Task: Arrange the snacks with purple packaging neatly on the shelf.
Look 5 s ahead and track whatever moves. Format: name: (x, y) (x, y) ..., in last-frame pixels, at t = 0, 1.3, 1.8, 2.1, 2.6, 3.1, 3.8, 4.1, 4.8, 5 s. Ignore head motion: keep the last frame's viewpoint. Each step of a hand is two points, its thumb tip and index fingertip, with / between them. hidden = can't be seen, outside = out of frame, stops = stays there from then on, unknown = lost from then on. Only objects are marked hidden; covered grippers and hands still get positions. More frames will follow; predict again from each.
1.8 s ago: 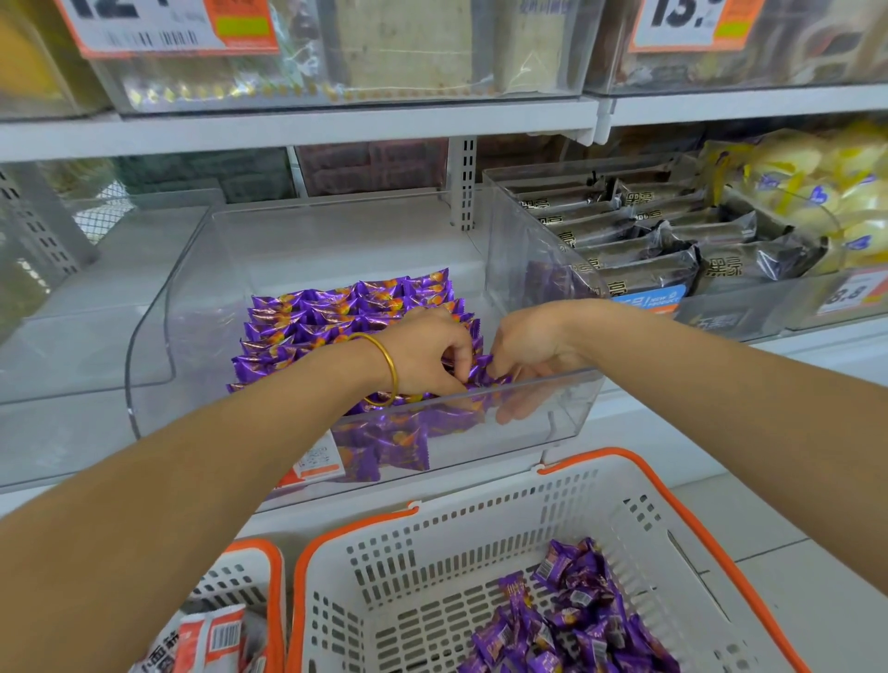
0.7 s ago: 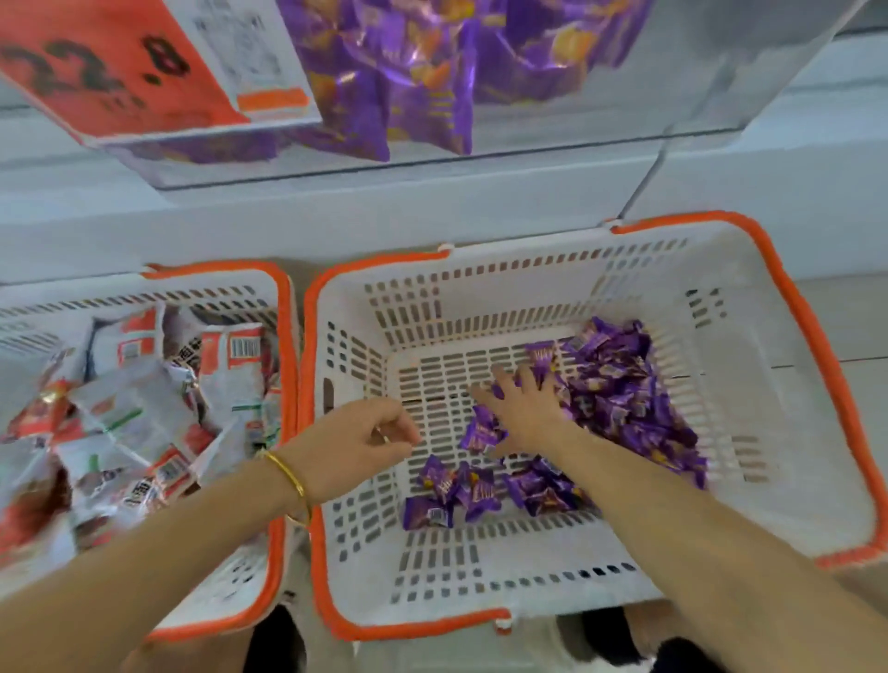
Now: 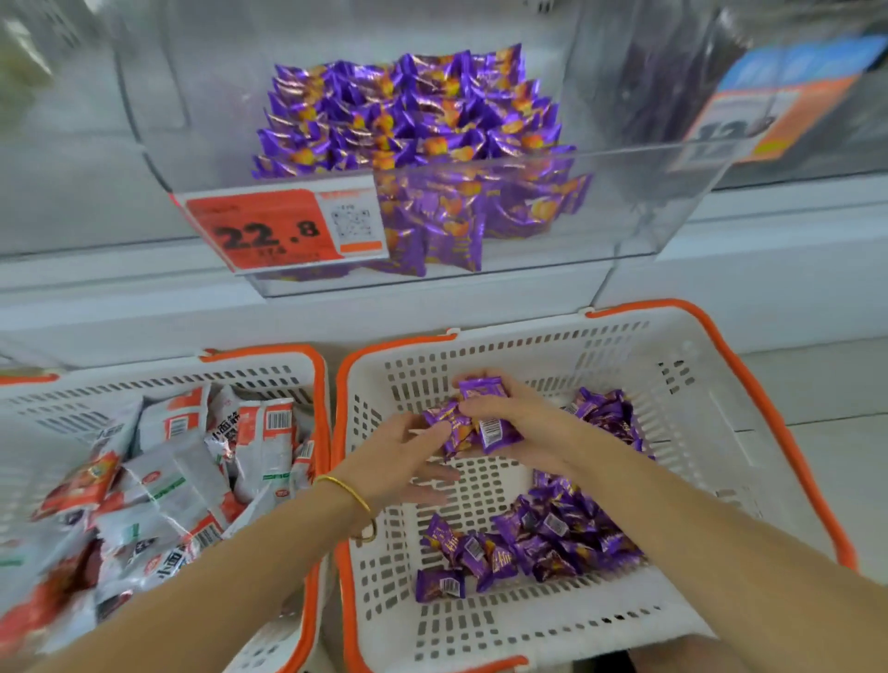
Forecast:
purple snack packet: (448, 427) (560, 185) (543, 183) (543, 167) (538, 165) (530, 211) stops
handful of purple snack packets: (486, 412) (684, 40) (692, 44) (652, 105) (628, 150) (610, 141) (590, 143) (613, 72) outside (536, 28)
left hand: (451, 424)/(442, 420) (583, 237)/(608, 216) (567, 218)/(578, 214) (575, 203)/(571, 190) (550, 189)/(569, 175) (534, 164)/(540, 157) (497, 215)/(497, 170) (550, 59)/(562, 43) outside outside
right hand: (453, 409)/(449, 384) (702, 35)/outside (706, 41)/outside (668, 117)/(653, 78) (610, 165)/(598, 149) (588, 136)/(585, 139) (572, 134)/(568, 133) (574, 30)/(579, 31) outside (542, 10)/outside

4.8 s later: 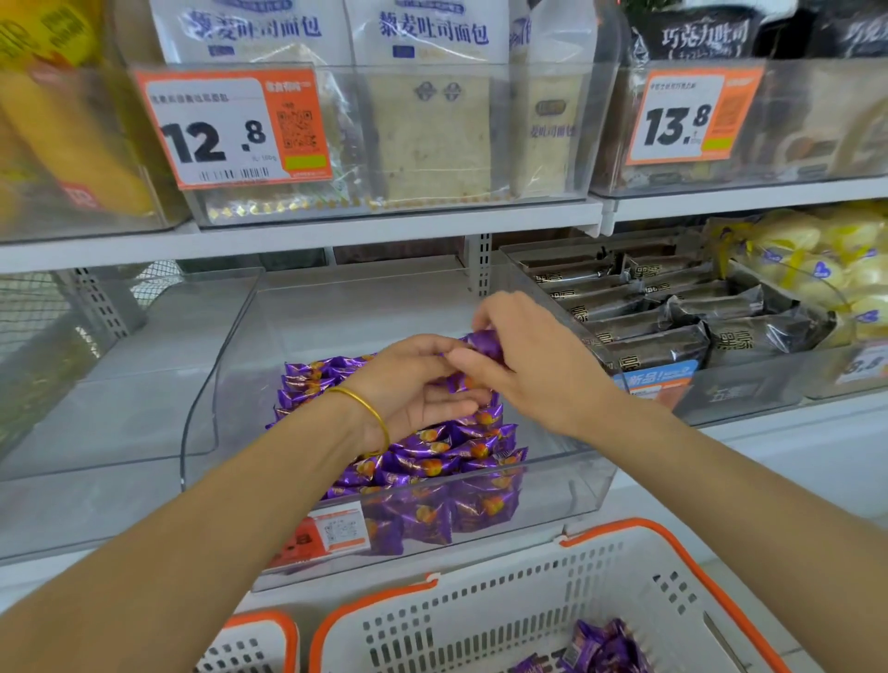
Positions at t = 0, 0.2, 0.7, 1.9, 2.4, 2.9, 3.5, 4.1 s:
handful of purple snack packets: (479, 354) (470, 372) (470, 340) (473, 352) (485, 353) stops
left hand: (467, 358)/(480, 351) (478, 350)/(495, 361) (461, 352)/(447, 320) (453, 368)/(448, 344) (461, 364)/(467, 338) outside outside outside
right hand: (444, 349)/(474, 326) (470, 387)/(463, 341) (466, 361)/(463, 343) (489, 352)/(480, 333) (518, 380)/(502, 365) outside/(532, 661) outside outside

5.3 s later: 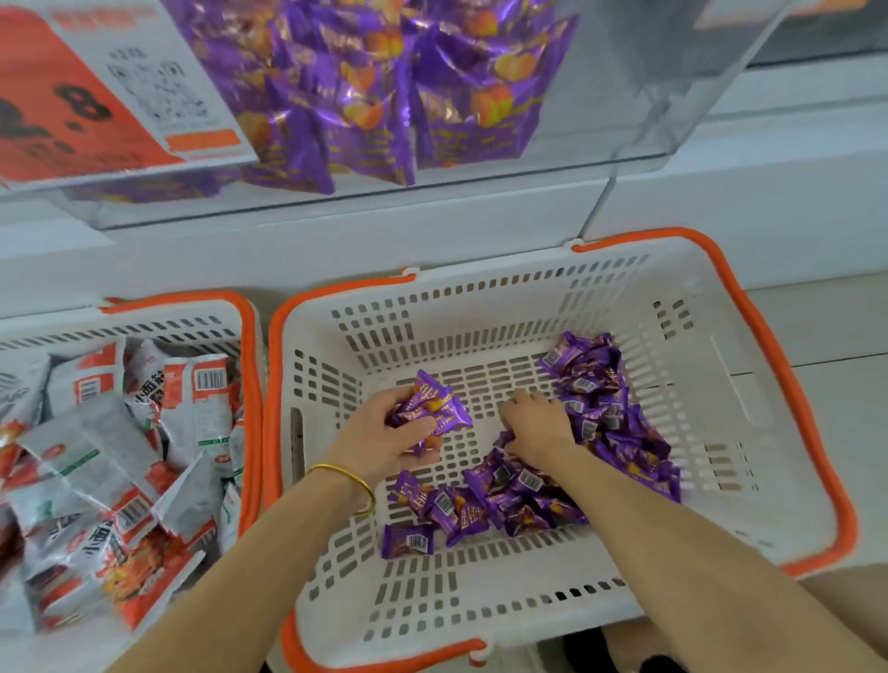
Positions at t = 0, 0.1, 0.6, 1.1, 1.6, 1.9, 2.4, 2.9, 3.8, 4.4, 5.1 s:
handful of purple snack packets: (431, 409) (427, 402) (426, 393) (497, 47) outside outside outside outside stops
handful of purple snack packets: hidden hidden hidden hidden hidden hidden hidden hidden (556, 362) (518, 390) (377, 418)
left hand: (435, 421)/(433, 393) (428, 412)/(414, 377) (399, 379)/(414, 361) (446, 133)/outside outside outside outside outside (485, 418)/(512, 411) (470, 432)/(486, 417) (380, 444)/(404, 371)
right hand: (507, 433)/(509, 417) (494, 415)/(503, 404) (436, 417)/(436, 353) (479, 232)/outside outside outside outside outside (557, 399)/(560, 334) (528, 422)/(518, 413) (364, 402)/(343, 394)

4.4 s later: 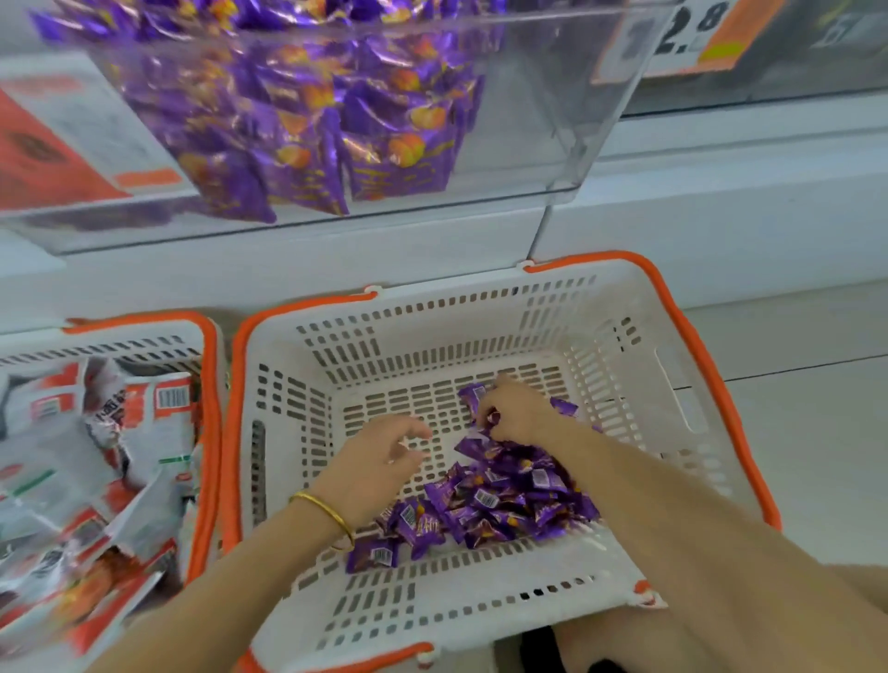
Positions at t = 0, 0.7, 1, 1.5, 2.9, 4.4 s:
handful of purple snack packets: (480, 404) (309, 422) (278, 395) (260, 401) (261, 407) outside
left hand: (424, 442)/(440, 428) (309, 446)/(339, 380) (272, 423)/(281, 367) (297, 408)/(266, 342) (272, 456)/(261, 332) outside
right hand: (490, 434)/(480, 426) (296, 407)/(274, 400) (304, 345)/(294, 331) (243, 369)/(258, 362) (237, 436)/(263, 380) outside

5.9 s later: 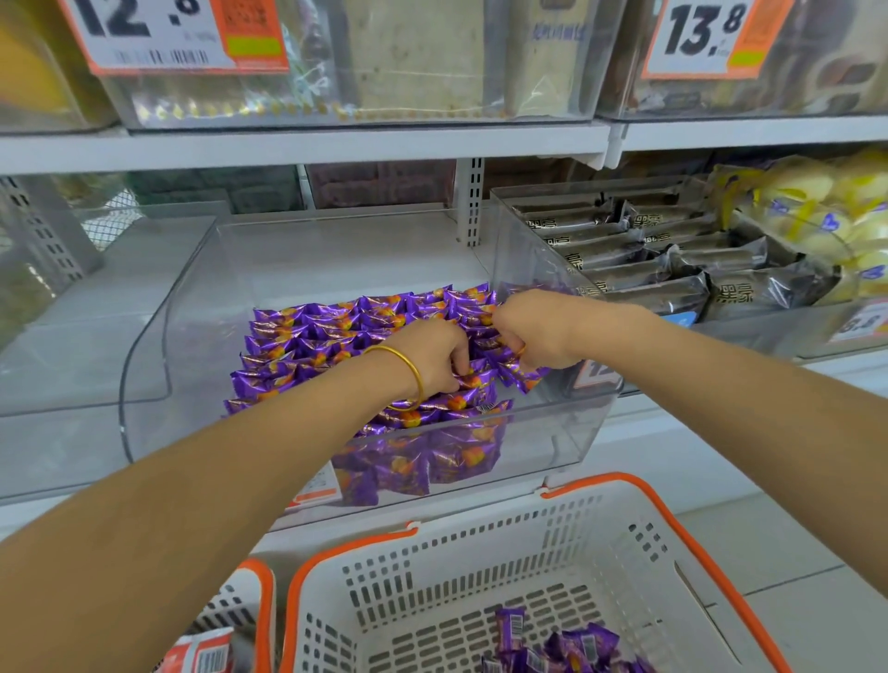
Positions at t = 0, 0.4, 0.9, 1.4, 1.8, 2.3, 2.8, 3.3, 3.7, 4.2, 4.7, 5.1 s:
handful of purple snack packets: (505, 361) (512, 323) (514, 311) (505, 323) (514, 322) (502, 363) (501, 363) (510, 378) (512, 353) stops
handful of purple snack packets: hidden hidden hidden hidden hidden hidden hidden hidden hidden (503, 659) outside (450, 661)
left hand: (459, 376)/(466, 365) (469, 341)/(479, 305) (487, 274)/(494, 289) (486, 306)/(490, 297) (470, 350)/(472, 339) (459, 386)/(474, 368) (457, 386)/(474, 371) (458, 379)/(469, 349) (513, 522)/(529, 489) outside outside (446, 645)/(436, 622)
right hand: (522, 354)/(523, 350) (536, 318)/(539, 304) (530, 321)/(535, 301) (507, 331)/(511, 310) (514, 323)/(515, 307) (501, 362)/(497, 347) (505, 372)/(491, 342) (520, 354)/(500, 334) (558, 527)/(534, 531) outside/(486, 610) outside/(519, 670) outside/(442, 665)

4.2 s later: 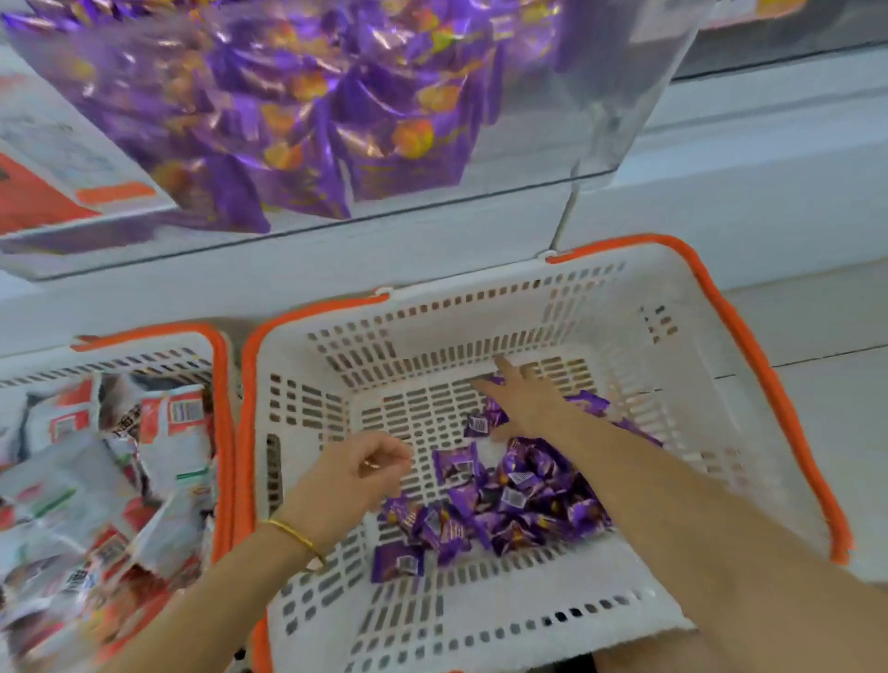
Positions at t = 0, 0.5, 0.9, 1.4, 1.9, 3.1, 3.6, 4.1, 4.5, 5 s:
handful of purple snack packets: (488, 415) (493, 432) (390, 420) (264, 432) (290, 391) (390, 441) (355, 450) (320, 462) (293, 417) (295, 442)
left hand: (405, 458)/(412, 453) (417, 453)/(430, 450) (383, 404)/(377, 380) (199, 362)/(226, 419) (260, 426)/(237, 375) (363, 497)/(379, 444) (344, 477)/(360, 431) (311, 420)/(367, 419) (298, 439)/(296, 362) (293, 400)/(322, 336)
right hand: (490, 436)/(475, 376) (506, 436)/(503, 423) (367, 444)/(382, 423) (325, 429)/(327, 404) (318, 390)/(290, 360) (445, 262)/(383, 322) (378, 252)/(394, 354) (331, 212)/(381, 347) (291, 382)/(311, 375) (308, 449)/(257, 430)

